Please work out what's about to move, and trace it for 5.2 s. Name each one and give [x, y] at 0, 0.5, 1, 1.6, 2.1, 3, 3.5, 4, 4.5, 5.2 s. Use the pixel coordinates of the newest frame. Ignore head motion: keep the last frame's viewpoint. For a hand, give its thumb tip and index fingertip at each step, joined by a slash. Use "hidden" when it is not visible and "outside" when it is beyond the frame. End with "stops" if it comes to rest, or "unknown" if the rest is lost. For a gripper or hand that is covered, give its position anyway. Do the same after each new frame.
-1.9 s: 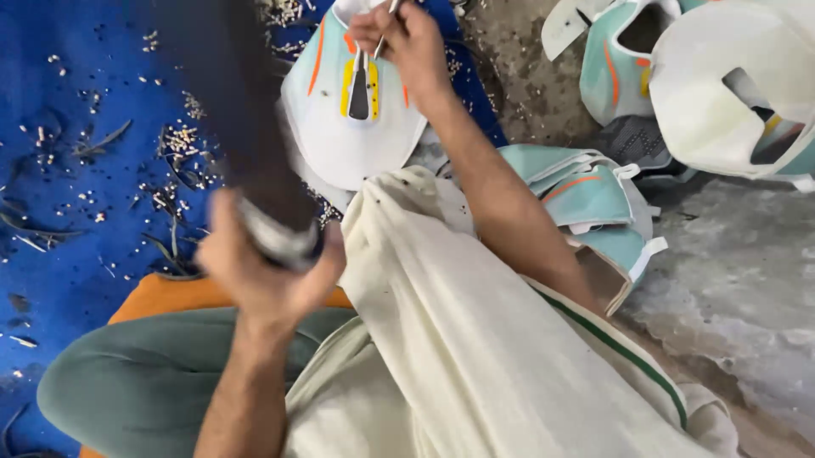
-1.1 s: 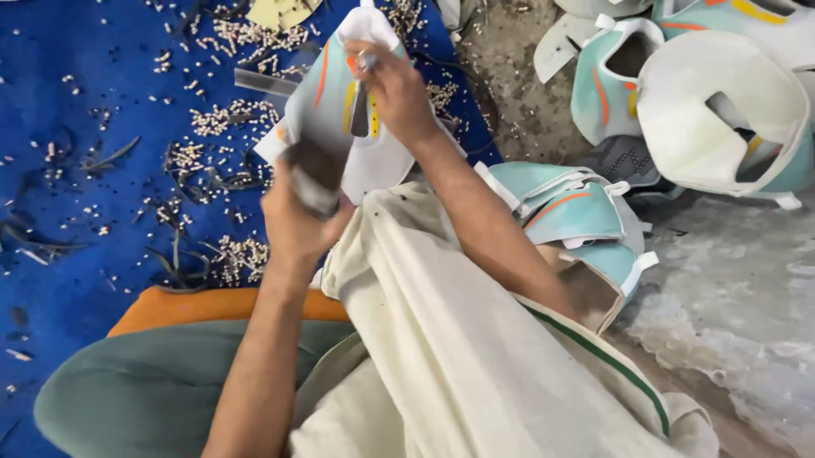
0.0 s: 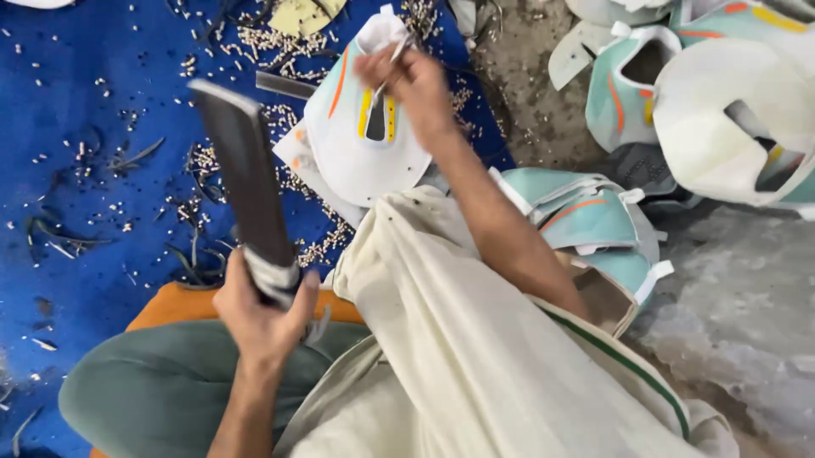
flat metal bar with cloth-wrapped handle: [255, 210] [283, 265] [155, 411] [166, 340] [203, 304] [285, 165] [328, 138] [256, 287] stops
small metal hole punch: [393, 61] [357, 113] [368, 81] [377, 67] [379, 46] [385, 25] hidden hidden hidden hidden
white and mint shoe upper: hidden hidden hidden hidden hidden hidden outside outside outside [375, 93]
left hand: [313, 267]/[271, 251] [333, 264]/[297, 248] [310, 336]/[217, 289] [320, 267]/[259, 235] [334, 236]/[287, 216] [322, 214]/[292, 197] [334, 200]/[299, 172] [291, 162]/[253, 132] [219, 56]/[180, 30] [311, 128]/[336, 110]
right hand: [390, 55]/[380, 59] [350, 121]/[350, 116] [356, 79]/[353, 88] [367, 61]/[361, 68] [370, 37]/[363, 45] [374, 22]/[366, 31] [350, 54]/[348, 41] outside outside [416, 113]/[411, 93]

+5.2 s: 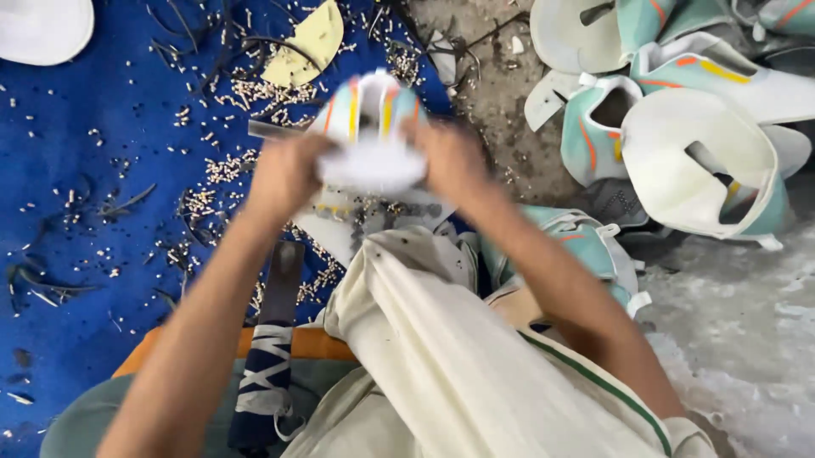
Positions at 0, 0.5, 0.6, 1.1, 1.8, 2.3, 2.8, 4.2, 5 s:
flat metal bar with cloth-wrapped handle: [270, 341] [270, 341] [270, 341] [270, 341] [270, 341] [270, 341] [296, 306] [336, 216] [247, 330]
small metal hole punch: hidden hidden hidden hidden hidden [385, 137] [378, 146] [397, 131] [385, 111]
white and mint shoe upper: [371, 134] [366, 161] [366, 163] [370, 154] stops
white square cutting board: [369, 206] [369, 206] [369, 206] [373, 179] [363, 187] [370, 186] stops
long thin dark metal strip: [275, 131] [275, 131] [275, 131] [275, 131] [282, 146] [292, 140] stops
left hand: [311, 166]/[335, 149] [342, 239]/[359, 212] [348, 247]/[356, 214] [324, 188]/[302, 148] [307, 191]/[280, 161] [307, 251]/[285, 213] [316, 347]/[277, 293] [351, 266]/[323, 250] [355, 257]/[324, 222]
right hand: [409, 150]/[403, 132] [411, 223]/[394, 193] [406, 228]/[392, 199] [459, 147]/[452, 141] [468, 167]/[462, 150] [376, 143]/[378, 137] [377, 151]/[373, 153] [387, 128]/[386, 131] [371, 113]/[370, 114]

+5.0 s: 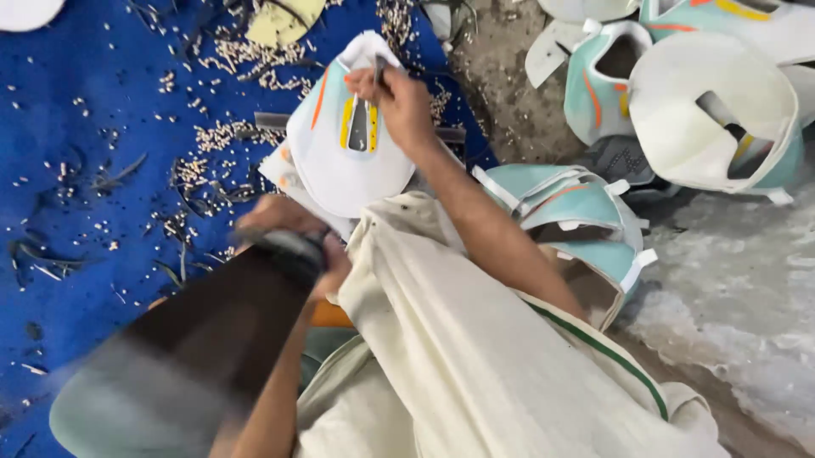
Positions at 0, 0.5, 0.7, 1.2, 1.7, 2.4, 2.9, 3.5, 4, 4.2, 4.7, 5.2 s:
flat metal bar with cloth-wrapped handle: [229, 324] [182, 349] [336, 159] [175, 359] [284, 213] [288, 213] [299, 195] [283, 181] [287, 177] [147, 335] [198, 158] [290, 232]
small metal hole punch: [378, 76] [387, 46] [387, 46] [388, 45] [403, 57] [349, 102] [358, 89] [379, 49] [382, 42] [366, 47] [372, 27] [445, 36]
left hand: [348, 237]/[315, 201] [331, 244]/[268, 214] [346, 216]/[312, 198] [326, 261]/[248, 232] [325, 263]/[287, 253] [324, 251]/[295, 235] [331, 230]/[300, 229] [326, 230]/[290, 216] [326, 224]/[293, 210] [316, 270]/[255, 240] [308, 238]/[246, 212] [311, 273]/[279, 272]
right hand: [363, 79]/[363, 80] [374, 46]/[375, 55] [363, 71]/[363, 68] [375, 50]/[374, 51] [398, 48]/[387, 57] [336, 95]/[336, 98] [343, 99]/[339, 94] [363, 43]/[353, 54] [370, 30]/[361, 43] [356, 45]/[351, 53] [363, 18]/[361, 30] [449, 27]/[436, 36]

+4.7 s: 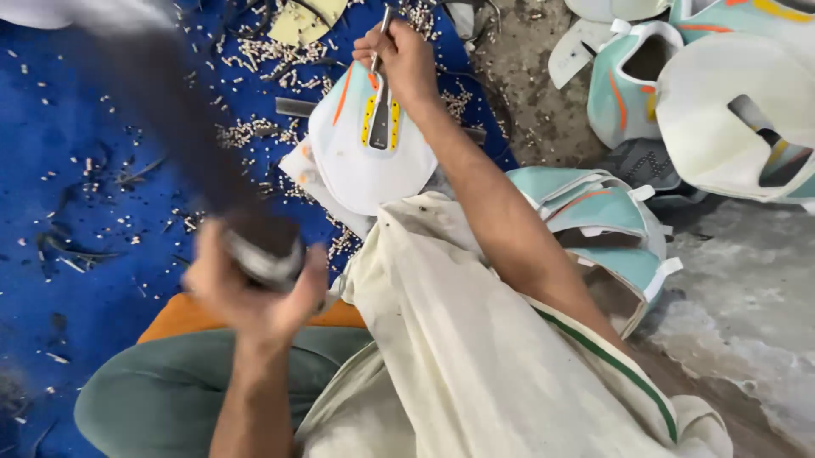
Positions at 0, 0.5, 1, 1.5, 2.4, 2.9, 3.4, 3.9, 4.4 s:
flat metal bar with cloth-wrapped handle: [210, 172] [301, 238] [314, 291] [314, 291] [314, 291] [314, 291] [299, 281] [219, 304] [303, 206]
small metal hole punch: [381, 38] [453, 45] [593, 33] [603, 98] [470, 176] [418, 207] [397, 114] [389, 128] [405, 92]
white and mint shoe upper: [377, 127] [377, 127] [401, 99] hidden hidden hidden hidden hidden hidden
white and mint shoe upper: [625, 84] [625, 84] [659, 83] [579, 37] outside [379, 133] stops
left hand: [318, 244]/[259, 219] [322, 278]/[292, 277] [332, 119]/[301, 98] [293, 225]/[307, 223] [320, 13]/outside [352, 224]/[374, 196] [312, 312]/[272, 267] [315, 326]/[241, 267] [346, 262]/[310, 240]
right hand: [372, 30]/[371, 41] [456, 36]/[443, 46] [572, 37]/[585, 19] [564, 88]/[589, 63] unknown

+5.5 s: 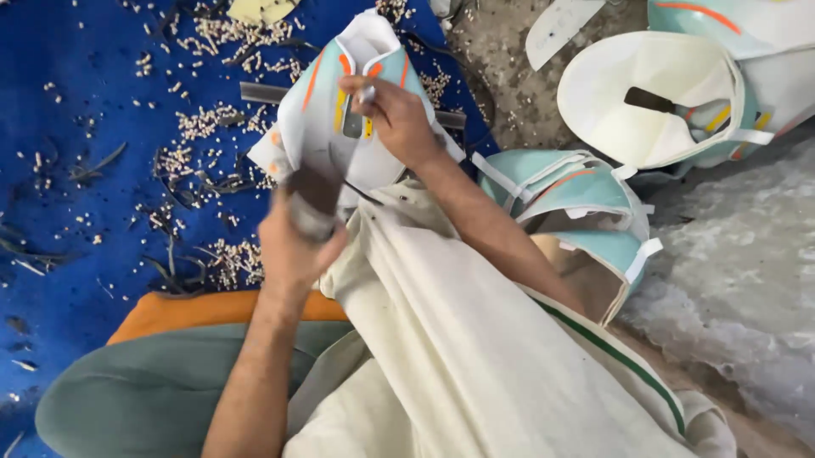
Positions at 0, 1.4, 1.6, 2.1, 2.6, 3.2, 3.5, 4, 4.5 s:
flat metal bar with cloth-wrapped handle: [318, 184] [311, 176] hidden [281, 212] [114, 421] [220, 298] [222, 193] [280, 180] [267, 171]
small metal hole punch: [367, 97] [402, 36] [391, 40] [426, 25] [336, 102] [335, 101] [351, 56] [364, 36] [367, 36]
left hand: [332, 226]/[300, 212] [335, 226]/[297, 215] [329, 248]/[269, 211] [324, 246]/[287, 237] [301, 296]/[254, 286] [319, 253]/[278, 231] [308, 255]/[259, 236] [325, 240]/[281, 228] [318, 224]/[279, 208]
right hand: [358, 94]/[356, 90] [402, 22]/[383, 33] [388, 27]/[376, 39] [416, 15]/[398, 25] [328, 111]/[323, 109] [330, 106]/[327, 105] [339, 56]/[334, 65] [348, 36]/[344, 47] [358, 29]/[350, 40]

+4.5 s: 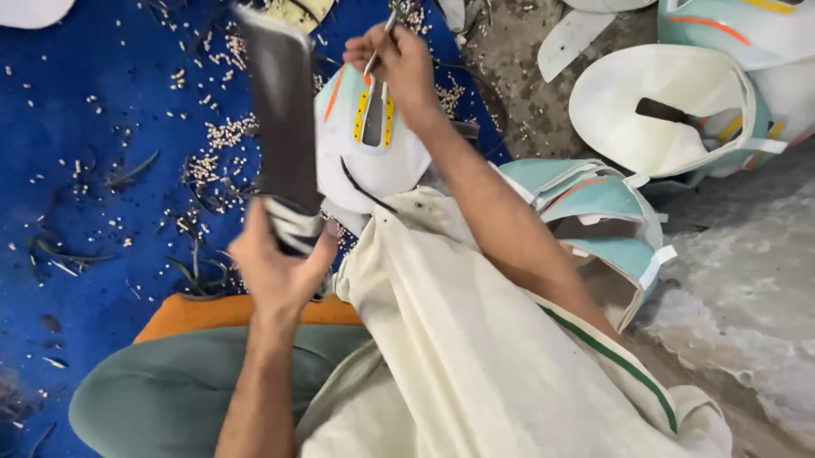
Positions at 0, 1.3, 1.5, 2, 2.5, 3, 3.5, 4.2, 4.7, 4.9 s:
flat metal bar with cloth-wrapped handle: [288, 159] [303, 295] [300, 289] [300, 289] [300, 289] [300, 289] [300, 289] [290, 289] [350, 185] [308, 183]
small metal hole punch: [381, 42] [520, 43] [602, 36] [629, 69] hidden hidden hidden [384, 103] [412, 68] [424, 53]
white and mint shoe upper: [665, 112] [665, 112] [665, 112] [653, 77] [366, 153] [382, 60] [374, 127] [376, 115] stops
left hand: [331, 221]/[294, 206] [296, 295]/[264, 269] [317, 174]/[278, 135] [196, 159]/[193, 154] [318, 182]/[311, 146] [332, 84]/[345, 59] [348, 225]/[368, 188] [311, 327]/[275, 282] [358, 247]/[322, 217] [344, 249]/[310, 233]
right hand: [372, 35]/[365, 46] [550, 26]/[530, 20] [591, 35]/[589, 14] [601, 66]/[623, 59] [390, 168]/[396, 141] [439, 58]/[423, 22] [413, 168]/[402, 138] [381, 118]/[375, 112] [387, 134]/[373, 122] [411, 63]/[403, 72]

